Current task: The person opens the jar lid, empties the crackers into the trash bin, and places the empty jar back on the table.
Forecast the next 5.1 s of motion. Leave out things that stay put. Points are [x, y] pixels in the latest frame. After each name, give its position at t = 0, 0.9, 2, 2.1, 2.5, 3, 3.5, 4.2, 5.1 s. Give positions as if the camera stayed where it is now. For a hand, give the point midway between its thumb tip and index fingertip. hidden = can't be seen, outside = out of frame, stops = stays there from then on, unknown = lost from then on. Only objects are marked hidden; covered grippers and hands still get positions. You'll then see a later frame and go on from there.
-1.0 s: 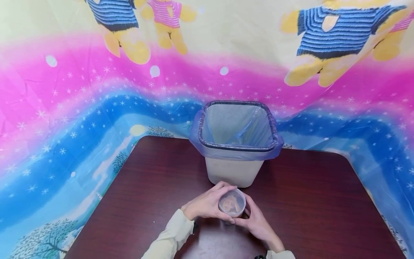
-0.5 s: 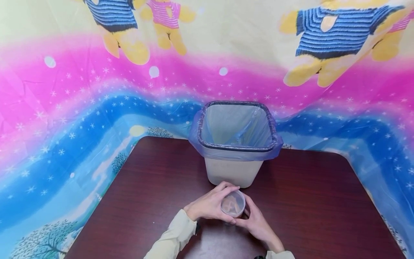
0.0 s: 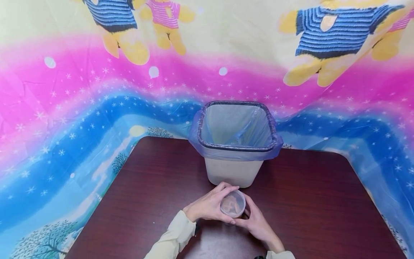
left hand: [239, 206] [233, 205] [227, 202] [227, 202] [226, 202] [227, 202] [231, 203] [238, 206] [239, 207]

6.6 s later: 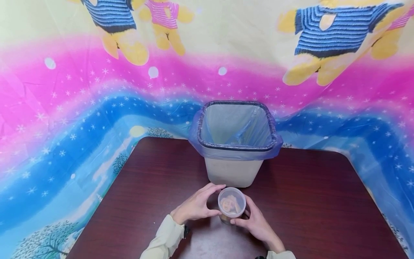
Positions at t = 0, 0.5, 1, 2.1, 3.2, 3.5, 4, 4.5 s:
left hand: [226, 201] [225, 201] [228, 202] [239, 206] [230, 205] [227, 204] stops

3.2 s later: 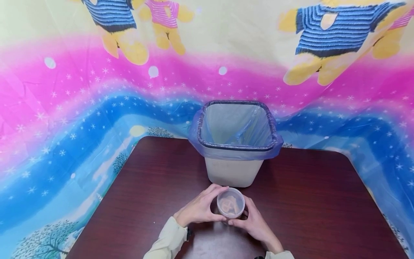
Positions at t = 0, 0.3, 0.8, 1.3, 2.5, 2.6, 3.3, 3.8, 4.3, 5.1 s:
left hand: [230, 205] [227, 204] [225, 202] [225, 202] [233, 204] [235, 205] [239, 206] [237, 206] [233, 206] [226, 204]

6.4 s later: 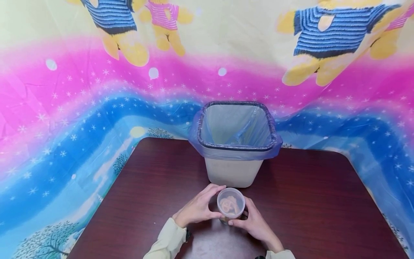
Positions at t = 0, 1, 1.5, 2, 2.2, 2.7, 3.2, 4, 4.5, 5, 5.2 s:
left hand: [227, 203] [238, 206] [238, 206] [235, 206] [233, 206] [227, 204] [224, 202] [227, 203] [233, 205] stops

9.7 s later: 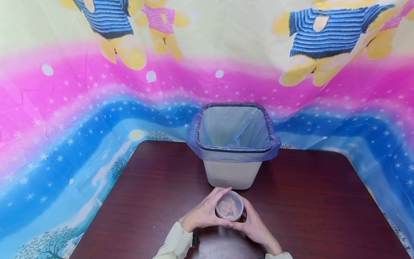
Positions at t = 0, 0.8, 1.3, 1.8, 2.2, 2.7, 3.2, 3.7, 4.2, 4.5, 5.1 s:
left hand: [234, 207] [225, 206] [223, 206] [222, 206] [223, 204] [232, 207] unknown

